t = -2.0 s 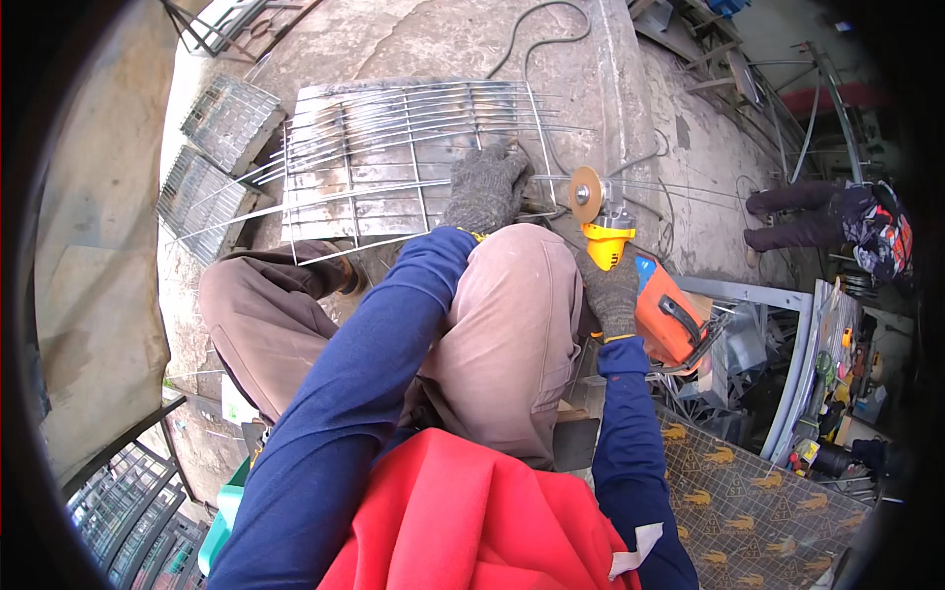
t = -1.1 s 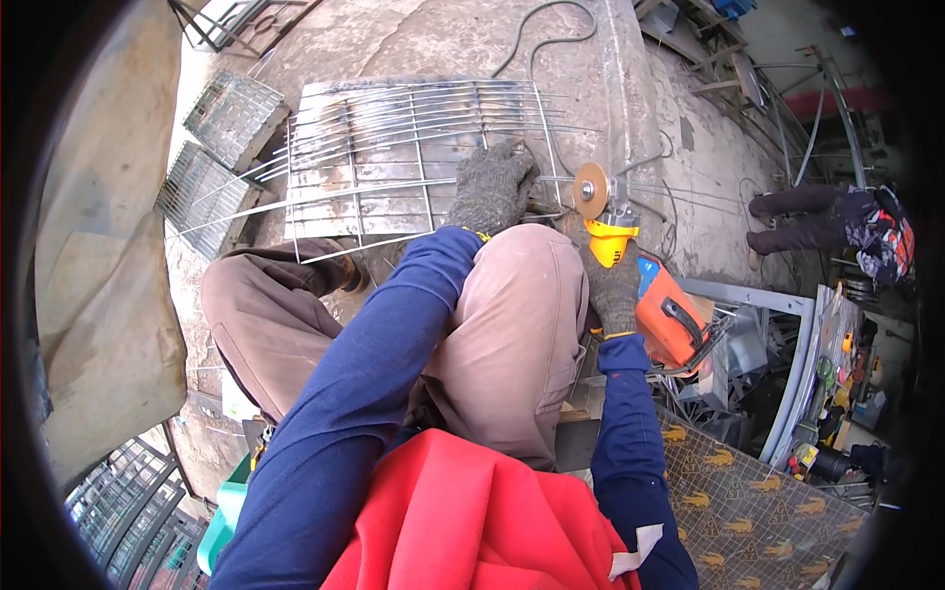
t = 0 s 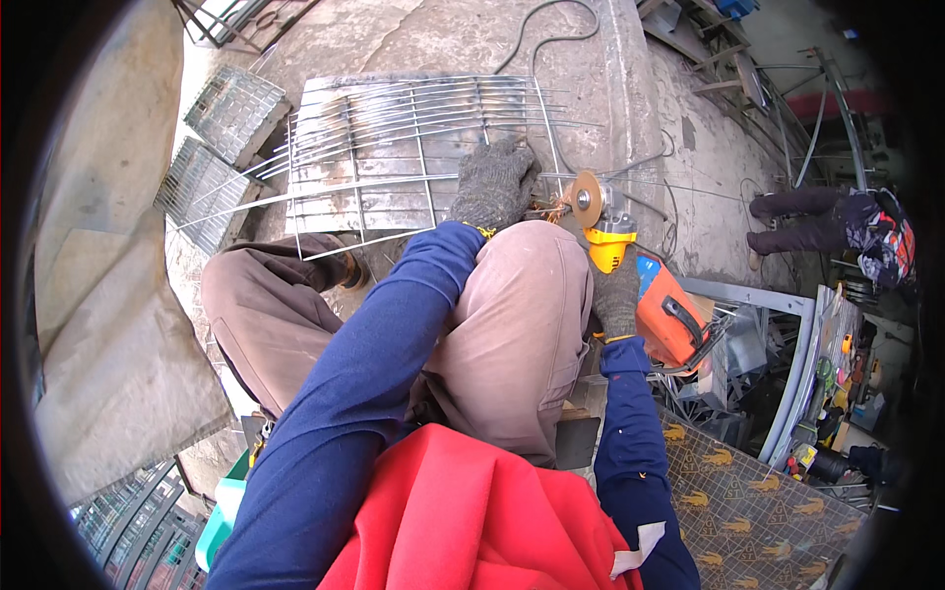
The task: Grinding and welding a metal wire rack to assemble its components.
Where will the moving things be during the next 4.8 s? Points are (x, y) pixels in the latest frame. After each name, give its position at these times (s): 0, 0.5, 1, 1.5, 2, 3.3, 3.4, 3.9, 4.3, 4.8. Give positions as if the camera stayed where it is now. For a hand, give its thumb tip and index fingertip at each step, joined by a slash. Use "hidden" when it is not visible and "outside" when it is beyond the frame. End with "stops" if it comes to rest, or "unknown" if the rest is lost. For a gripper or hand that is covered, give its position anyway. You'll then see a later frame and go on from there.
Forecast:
yellow and black angle grinder: (608, 246) (610, 244) (608, 246) (613, 266) (667, 349) (656, 385) (647, 401) (601, 420) (612, 405) (604, 407)
left hand: (536, 173)/(533, 166) (536, 175)/(533, 168) (538, 173)/(531, 166) (535, 183)/(531, 174) (541, 164)/(540, 153) (627, 387)/(639, 354) (638, 390)/(637, 353) (213, 236)/(223, 222) (257, 298)/(259, 286) (259, 290)/(261, 276)
right hand: (582, 254)/(616, 247) (586, 252)/(620, 242) (579, 248)/(614, 246) (586, 268)/(610, 261) (646, 345)/(660, 340) (681, 388)/(673, 377) (671, 403)/(665, 396) (625, 417)/(618, 416) (632, 402)/(620, 398) (613, 396)/(607, 399)

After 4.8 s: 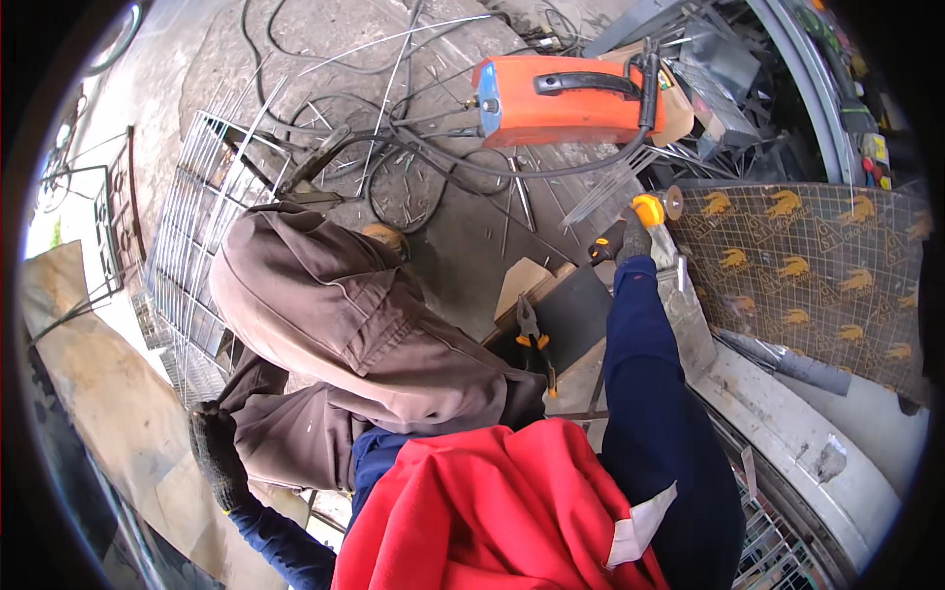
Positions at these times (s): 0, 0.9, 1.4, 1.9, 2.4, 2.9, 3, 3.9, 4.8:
yellow and black angle grinder: (632, 226) (642, 218) (647, 212) (653, 203) stops
left hand: (224, 418)/(219, 409) (212, 421)/(217, 406) (210, 397)/(216, 388) (207, 349)/(218, 347) (218, 355)/(230, 357) (220, 355)/(235, 353) (218, 352)/(235, 350) (222, 351)/(234, 347) (226, 347)/(237, 342)
right hand: (625, 211)/(623, 217) (583, 202)/(592, 209) (633, 159)/(646, 149) (215, 222)/(201, 218) (220, 229)/(212, 220) (250, 114)/(247, 98) (291, 93)/(292, 78) (258, 162)/(250, 152) (239, 237)/(231, 229)

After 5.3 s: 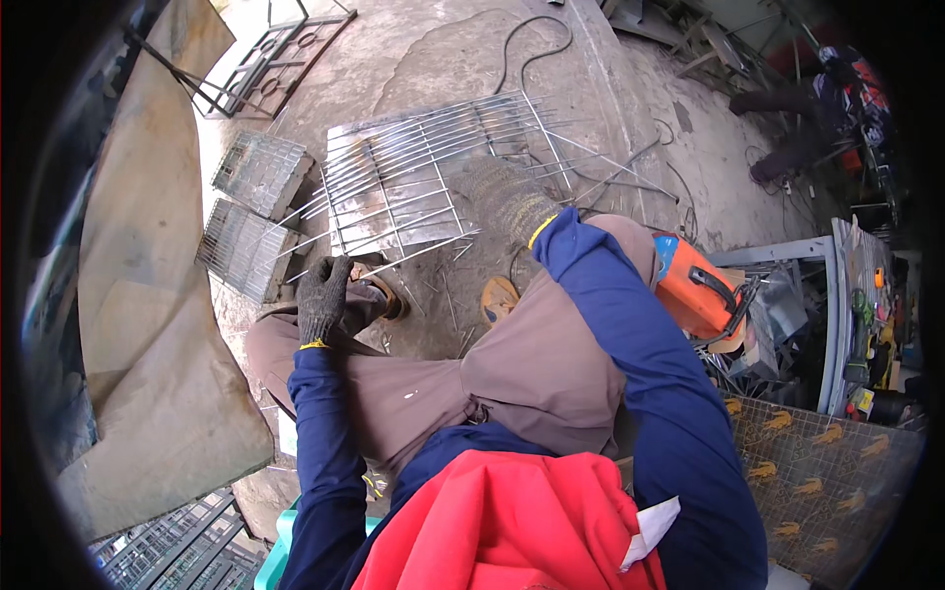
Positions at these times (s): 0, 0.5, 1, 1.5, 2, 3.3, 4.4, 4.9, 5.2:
left hand: (344, 261)/(342, 270) (343, 264)/(340, 274) (342, 263)/(338, 273) (337, 264)/(335, 276) (346, 257)/(342, 267) (346, 260)/(341, 269) (333, 253)/(328, 269) (314, 240)/(310, 240) (302, 236)/(298, 231)
right hand: (461, 197)/(455, 191) (479, 190)/(470, 181) (484, 194)/(478, 186) (485, 200)/(478, 194) (538, 172)/(533, 164) (480, 172)/(469, 160) (521, 152)/(528, 145) (534, 158)/(538, 147) (603, 112)/(612, 107)

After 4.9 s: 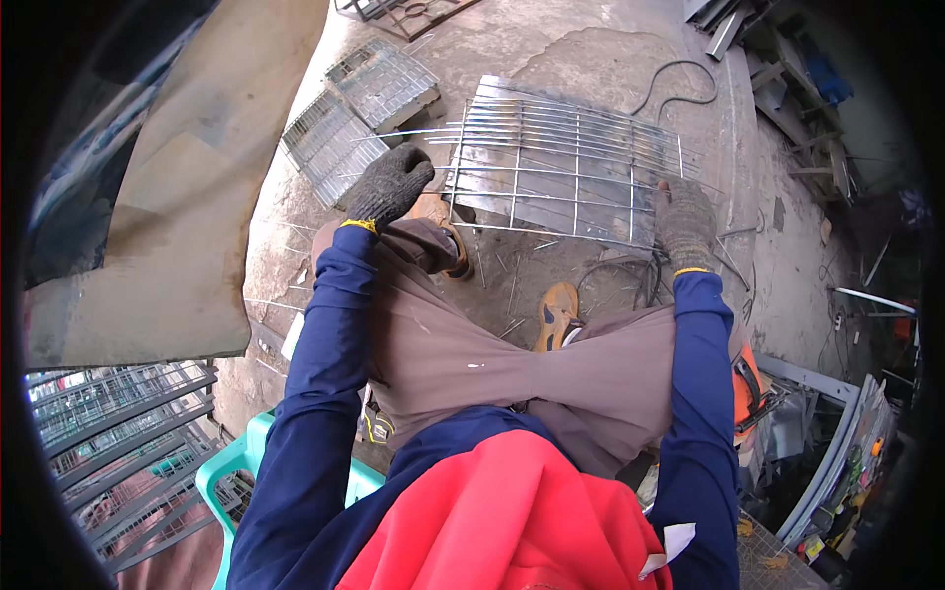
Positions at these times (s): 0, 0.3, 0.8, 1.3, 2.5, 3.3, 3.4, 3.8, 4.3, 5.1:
black welding electrode holder: hidden hidden (770, 414) (763, 402) (793, 386) (826, 331) (821, 357) (786, 455) (763, 401) (748, 416)
left hand: (428, 167)/(420, 165) (417, 157)/(413, 152) (395, 137)/(392, 133) (352, 161)/(351, 157) (306, 205)/(310, 201) (341, 405)/(341, 406) (331, 389)/(335, 394) (325, 351)/(322, 356) (319, 375)/(318, 380) (304, 366)/(303, 369)
right hand: (661, 192)/(667, 184) (744, 187)/(751, 185) (746, 481)/(735, 480) (747, 402)/(749, 411) (780, 380)/(774, 388) (802, 326)/(802, 333) (801, 351)/(802, 358) (780, 441)/(776, 445) (759, 399)/(757, 405) (626, 379)/(628, 380)

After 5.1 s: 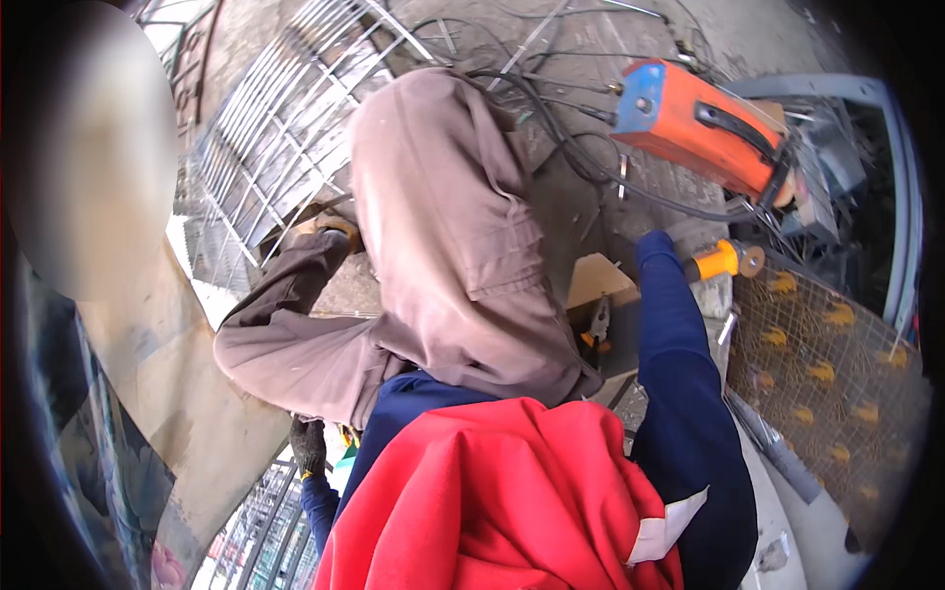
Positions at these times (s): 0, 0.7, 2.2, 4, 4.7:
long thin metal rod: (591, 10) (591, 10) outside (368, 151) (343, 147)
short flat metal bar: hidden (275, 428) (231, 402) (273, 279) (290, 270)
left hand: (315, 415)/(317, 417) (275, 432)/(278, 431) (239, 383)/(248, 393) (250, 261)/(262, 254) (270, 249)/(279, 241)
right hand: (608, 209)/(616, 205) (625, 203)/(634, 203) outside (485, 49)/(478, 37) (445, 42)/(438, 32)

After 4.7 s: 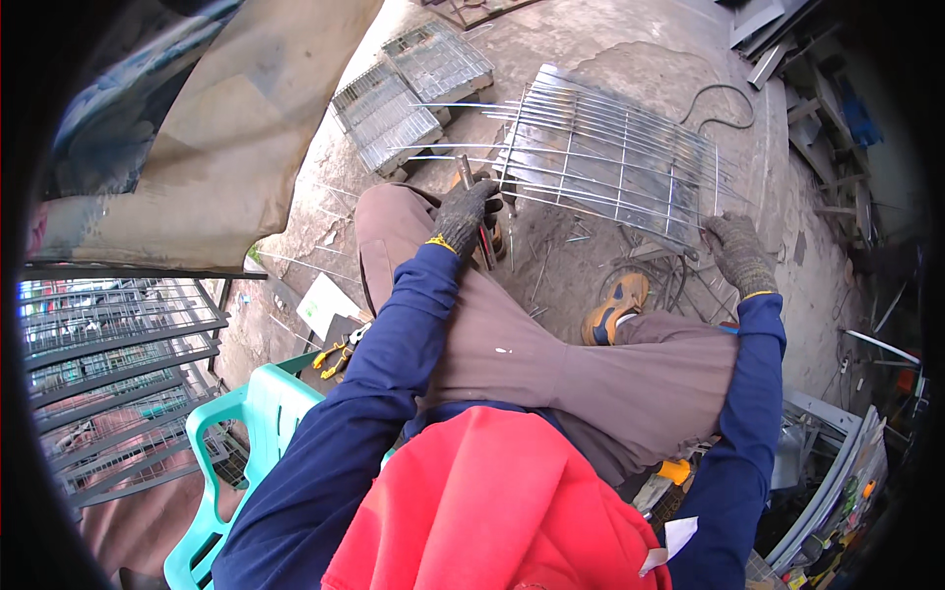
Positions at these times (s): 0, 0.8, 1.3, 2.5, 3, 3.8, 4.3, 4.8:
long thin metal rod: (598, 201) (572, 194) (572, 195) (586, 200) (581, 195) (569, 192) stops
short flat metal bar: (475, 209) (467, 211) (472, 212) (454, 209) stops
left hand: (490, 182)/(492, 185) (474, 176)/(483, 187) (475, 174)/(485, 184) (429, 161)/(434, 167) (426, 157)/(433, 166) (438, 161)/(439, 165) stops
right hand: (711, 236)/(711, 226) (698, 229)/(699, 222) (680, 216)/(681, 207) (744, 243)/(747, 238) (721, 250)/(722, 249) (697, 218)/(700, 215) (689, 218)/(690, 209) (682, 229)/(680, 220)

